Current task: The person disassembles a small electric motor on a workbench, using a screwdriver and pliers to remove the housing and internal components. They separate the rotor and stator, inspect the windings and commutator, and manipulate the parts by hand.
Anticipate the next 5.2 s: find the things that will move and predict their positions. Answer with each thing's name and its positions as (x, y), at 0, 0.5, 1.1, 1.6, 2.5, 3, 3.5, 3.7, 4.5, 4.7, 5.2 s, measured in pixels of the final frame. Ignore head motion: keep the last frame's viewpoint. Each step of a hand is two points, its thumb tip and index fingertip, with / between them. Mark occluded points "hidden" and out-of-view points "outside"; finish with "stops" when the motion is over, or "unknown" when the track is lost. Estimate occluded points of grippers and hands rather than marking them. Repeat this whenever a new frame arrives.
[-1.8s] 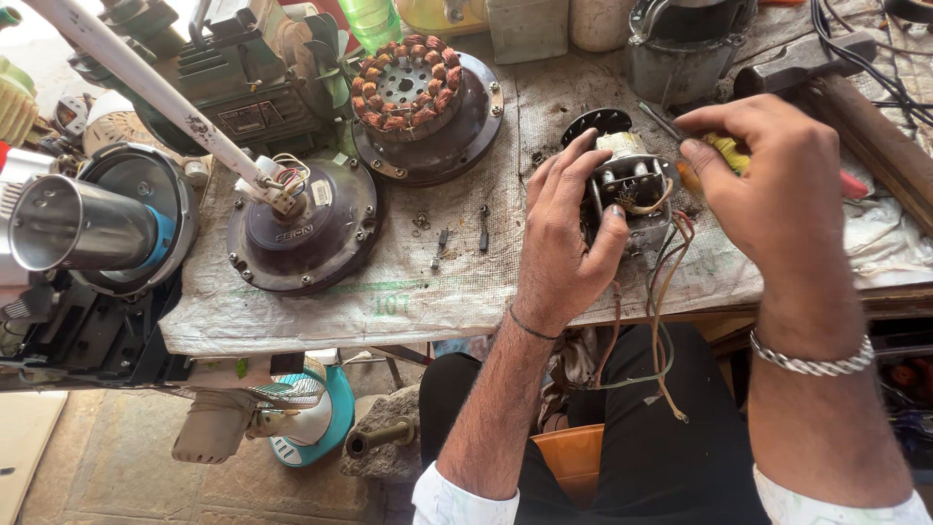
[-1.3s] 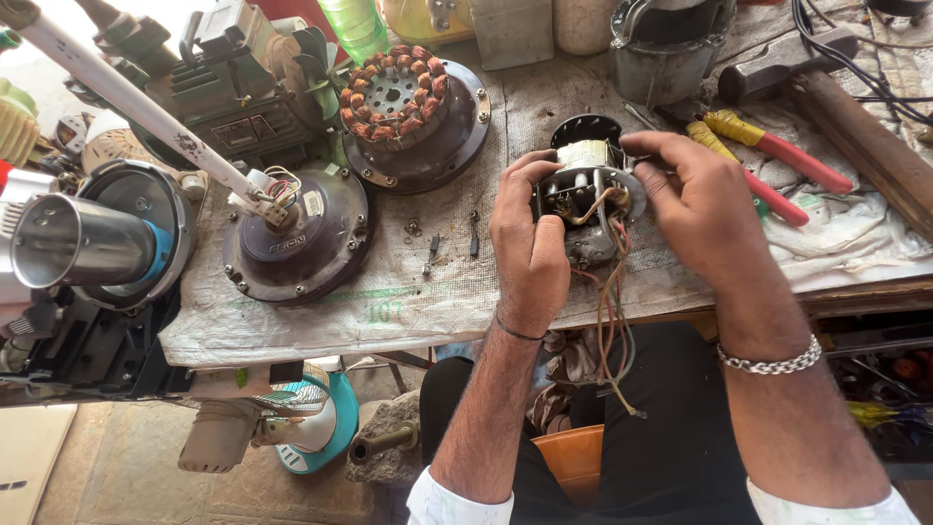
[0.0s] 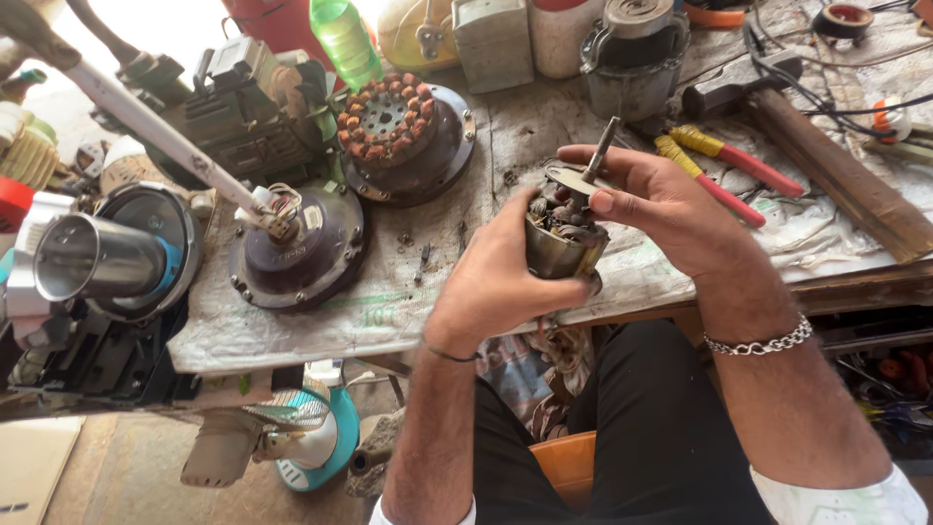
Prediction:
motor stator housing with wires: (563, 242) (563, 203) (547, 216) stops
motor rotor with shaft and fan disc: (570, 216) (578, 194) (561, 218) (560, 221) stops
left hand: (588, 288)/(548, 190) (566, 251)/(556, 153) (575, 250)/(558, 173) (572, 252)/(554, 173) (573, 251)/(554, 177) (571, 255)/(551, 178) (574, 257)/(552, 177) (574, 256)/(552, 176) (576, 252)/(549, 176) (574, 250)/(550, 176) (569, 246)/(551, 179)
right hand: (596, 200)/(564, 161) (612, 244)/(611, 143) (596, 265)/(598, 175) (576, 272)/(601, 182) (645, 237)/(663, 216) (643, 233)/(665, 222) (642, 231)/(672, 232) (650, 232)/(676, 240) (587, 267)/(597, 182) stops

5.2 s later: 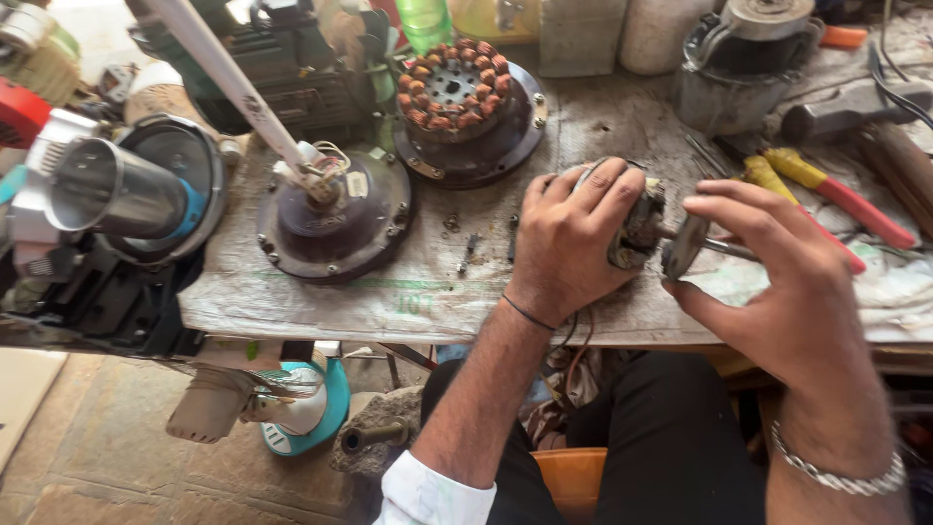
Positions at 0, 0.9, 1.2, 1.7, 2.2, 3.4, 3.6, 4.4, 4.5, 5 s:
motor stator housing with wires: (627, 219) (627, 223) (625, 222) (618, 222) (623, 221) (616, 188) (613, 184) (640, 187) (641, 188) (631, 155)
motor rotor with shaft and fan disc: (639, 229) (640, 229) (638, 229) (670, 237) (772, 252) (737, 186) (743, 199) (763, 221) stops
left hand: (639, 252)/(640, 175) (647, 255)/(639, 177) (639, 257)/(639, 177) (638, 258)/(638, 176) (640, 261)/(638, 176) (681, 256)/(626, 145) (663, 218)/(627, 135) (665, 260)/(687, 166) (669, 255)/(679, 155) (642, 196)/(647, 137)
right hand: (664, 278)/(700, 195) (651, 260)/(709, 193) (673, 285)/(684, 203) (720, 285)/(763, 197) (871, 307)/(904, 213) (756, 260)/(845, 201) (743, 278)/(861, 228) (726, 274)/(866, 284) (726, 280)/(862, 283) (732, 274)/(870, 289)

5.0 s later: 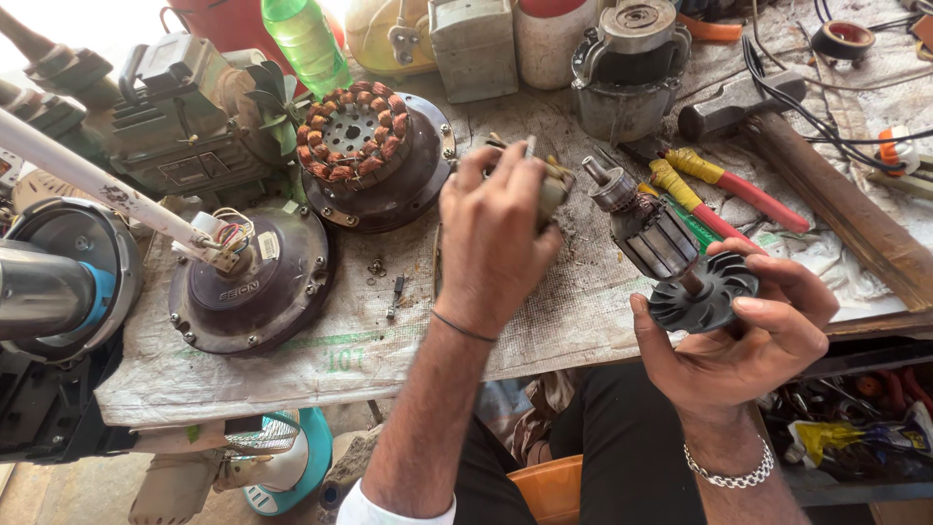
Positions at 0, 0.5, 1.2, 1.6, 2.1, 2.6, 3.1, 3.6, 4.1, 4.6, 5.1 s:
motor stator housing with wires: (525, 187) (506, 209) stops
motor rotor with shaft and fan disc: (657, 239) (640, 257) (616, 270) (641, 263) (642, 261) (644, 261) (601, 230) (595, 240) (629, 225) (633, 226) (603, 234)
left hand: (548, 221)/(539, 165) (572, 225)/(532, 152) (565, 240)/(527, 151) (579, 245)/(546, 155) (583, 242)/(539, 153) (606, 257)/(555, 154) (612, 251)/(634, 214) (571, 237)/(606, 206) (482, 233)/(593, 176) (576, 247)/(601, 198) (604, 252)/(610, 224)
right hand: (637, 291)/(751, 299) (627, 303)/(728, 319) (621, 337)/(729, 291) (722, 336)/(715, 248) (678, 349)/(711, 239) (692, 340)/(694, 253) (635, 334)/(672, 234) (615, 310)/(679, 264) (628, 291)/(712, 270) (633, 300)/(716, 280) (619, 303)/(671, 289)

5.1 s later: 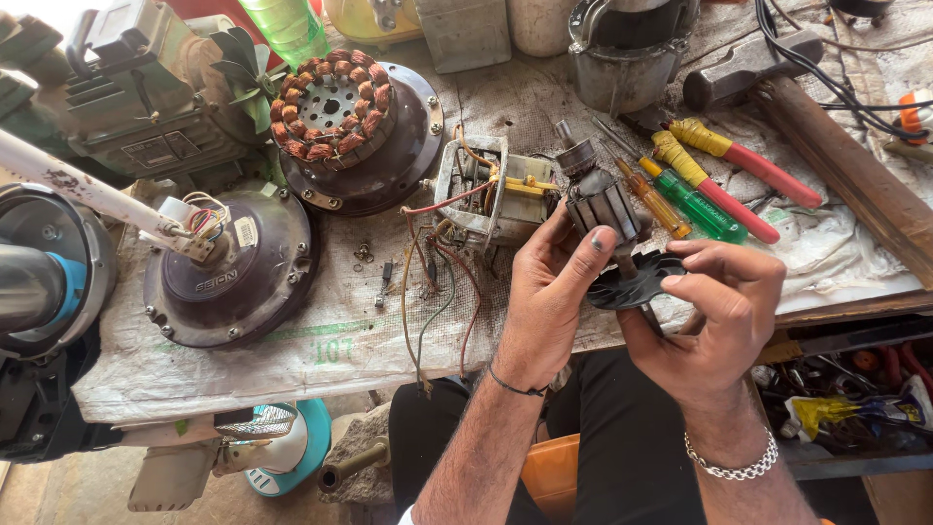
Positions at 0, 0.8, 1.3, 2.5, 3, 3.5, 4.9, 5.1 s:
motor rotor with shaft and fan disc: (602, 213) (605, 240) (602, 313) (548, 288) (557, 275) (555, 295) (559, 278) (556, 276)
left hand: (603, 233)/(609, 201) (584, 237)/(619, 239) (564, 299)/(634, 288) (557, 294)/(565, 269) (552, 281)/(548, 249) (555, 319)/(551, 276) (570, 299)/(557, 254) (569, 299)/(553, 253)
right hand: (620, 287)/(678, 272) (697, 273)/(711, 243) (581, 268)/(594, 158) (651, 176)/(650, 162) (589, 298)/(592, 257) (593, 309)/(594, 277) (598, 295)/(603, 253) (597, 296)/(600, 248)

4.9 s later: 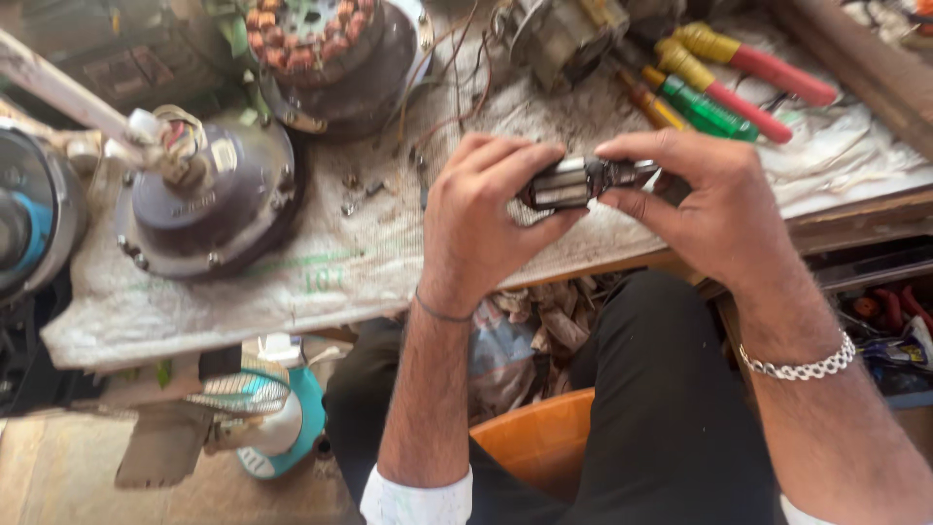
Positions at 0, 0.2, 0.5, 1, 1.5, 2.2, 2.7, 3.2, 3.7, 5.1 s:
left hand: (573, 207)/(557, 150) (572, 207)/(553, 149) (577, 210)/(556, 151) (575, 206)/(554, 151) (572, 206)/(550, 147) (572, 212)/(546, 141) (570, 219)/(548, 144) (570, 212)/(545, 146) (570, 217)/(544, 141) (567, 213)/(533, 153)
right hand: (603, 202)/(608, 151) (602, 202)/(605, 145) (603, 204)/(599, 151) (603, 199)/(603, 148) (614, 203)/(585, 168) (590, 202)/(600, 145) (593, 197)/(605, 155) (598, 205)/(600, 151) (611, 192)/(627, 141) (608, 175)/(624, 117)

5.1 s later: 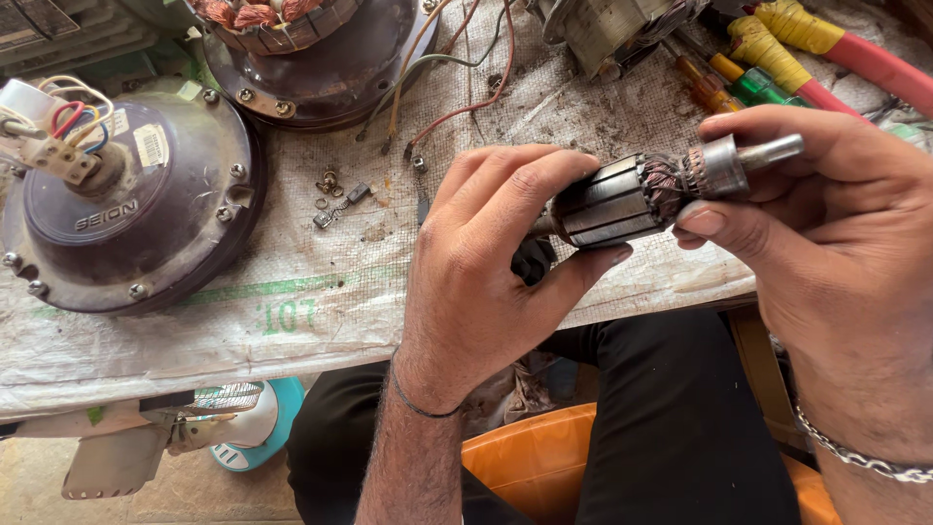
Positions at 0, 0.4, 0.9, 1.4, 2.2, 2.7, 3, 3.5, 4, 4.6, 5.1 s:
motor rotor with shaft and fan disc: (604, 203) (602, 202) (606, 214) (603, 220) (668, 170) (671, 166) (689, 163) (667, 179) (686, 179) (676, 215) (694, 214)
left hand: (623, 256)/(587, 174) (622, 262)/(594, 164) (637, 274)/(599, 176) (629, 277)/(596, 193) (573, 292)/(492, 133) (579, 290)/(491, 120) (608, 276)/(515, 126) (529, 199)/(517, 153) (579, 235)/(537, 135) (618, 243)/(534, 95) (642, 224)/(606, 142)
right hand: (685, 207)/(717, 127) (718, 202)/(727, 125) (729, 196)/(720, 136) (716, 204)/(741, 97) (825, 142)/(787, 123) (830, 135)/(792, 135) (840, 124)/(781, 110) (659, 243)/(678, 131) (691, 231)/(678, 143) (626, 269)/(723, 155) (638, 275)/(744, 159)

